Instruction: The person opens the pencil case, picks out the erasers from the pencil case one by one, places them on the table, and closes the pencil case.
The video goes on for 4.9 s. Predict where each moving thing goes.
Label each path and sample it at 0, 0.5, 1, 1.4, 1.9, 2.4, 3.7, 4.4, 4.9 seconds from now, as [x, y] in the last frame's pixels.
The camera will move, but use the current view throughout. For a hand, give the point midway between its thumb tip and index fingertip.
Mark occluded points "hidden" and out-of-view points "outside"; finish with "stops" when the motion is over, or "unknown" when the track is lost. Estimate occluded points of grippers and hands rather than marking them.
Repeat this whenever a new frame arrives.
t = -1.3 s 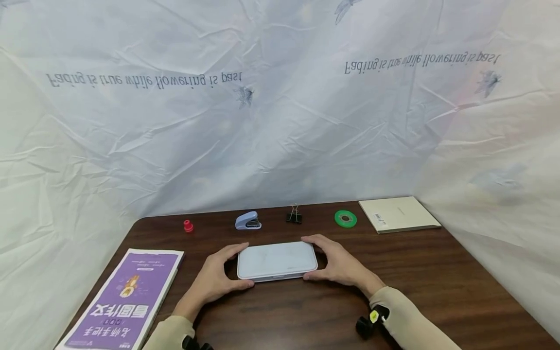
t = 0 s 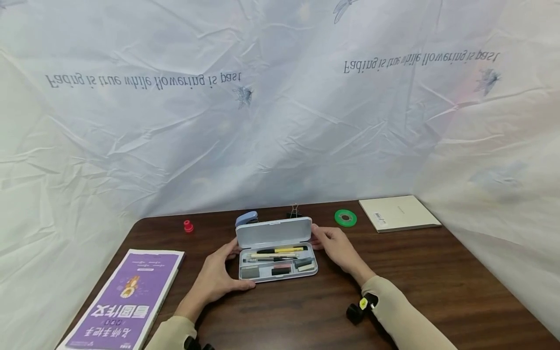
blue eraser: [303, 262] [303, 262] [303, 262] [303, 262] [299, 262] [305, 252] [374, 240] [378, 246] [377, 245]
right hand: [311, 230] [311, 233] [317, 222] [302, 257] [301, 266] [307, 252] [379, 243] [380, 250] [360, 233]

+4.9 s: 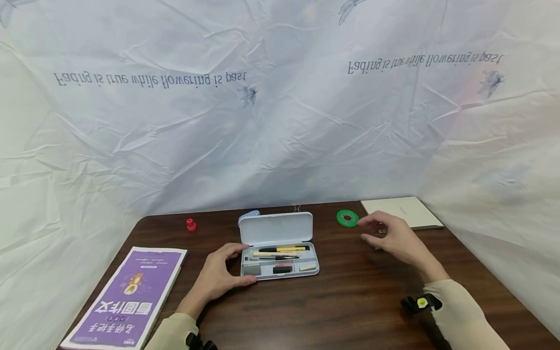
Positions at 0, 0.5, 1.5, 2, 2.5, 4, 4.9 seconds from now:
white eraser: [307, 267] [307, 267] [307, 267] [304, 267] [303, 266] [385, 247] [389, 259]
right hand: [363, 233] [333, 231] [308, 268] [305, 270] [304, 270] [388, 251] [390, 263]

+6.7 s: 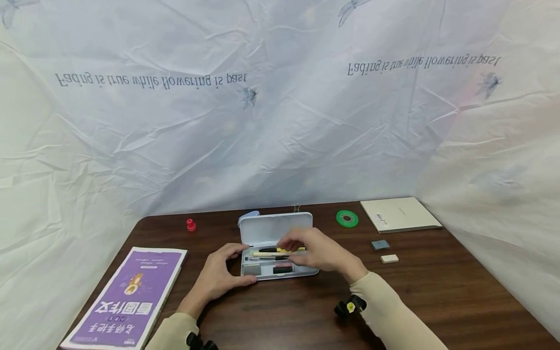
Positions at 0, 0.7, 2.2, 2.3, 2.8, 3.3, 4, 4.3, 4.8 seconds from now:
pink eraser: [284, 265] [283, 266] [293, 251] [299, 248] [348, 231] [349, 239] [349, 246] stops
right hand: [285, 255] [287, 269] [296, 251] [301, 249] [352, 234] [353, 244] [350, 248] [350, 249] [348, 225]

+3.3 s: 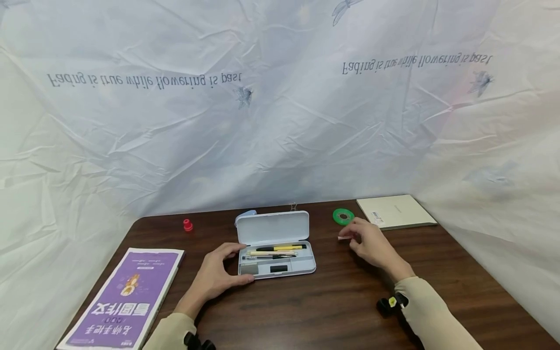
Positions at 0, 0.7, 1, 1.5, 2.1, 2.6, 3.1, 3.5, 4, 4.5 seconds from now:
black eraser: [278, 268] [278, 268] [278, 268] [278, 268] [278, 268] [278, 268] [278, 268] [276, 269] [278, 265] [305, 245]
right hand: [349, 242] [347, 246] [346, 247] [344, 223] [313, 226] [281, 236] [272, 266] [273, 275] [274, 268] [301, 250]

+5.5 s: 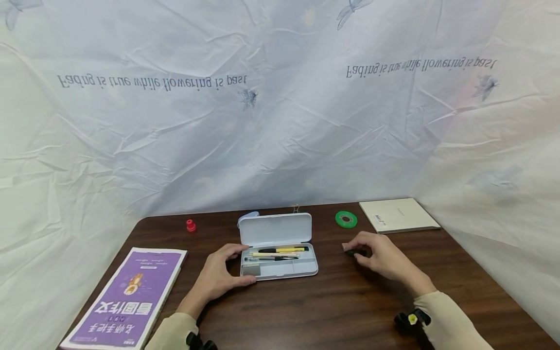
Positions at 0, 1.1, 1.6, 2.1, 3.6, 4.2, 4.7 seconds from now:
right hand: [352, 254] [352, 261] [338, 243] [309, 234] [252, 268] [252, 273] [255, 267]

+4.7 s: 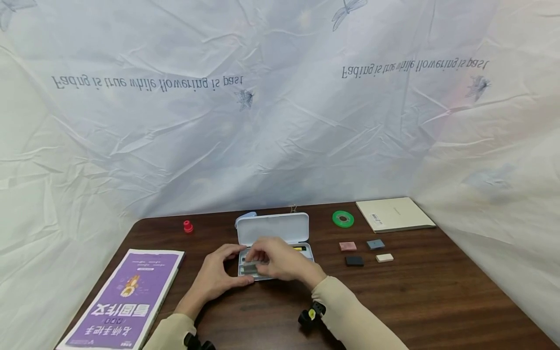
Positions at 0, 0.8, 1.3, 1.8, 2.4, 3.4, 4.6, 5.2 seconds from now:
gray eraser: [250, 266] [294, 235] [333, 233] [380, 246] [391, 265] [392, 272] stops
right hand: [252, 267] [297, 237] [339, 237] [384, 251] [398, 268] [396, 271] [301, 236] [259, 241]

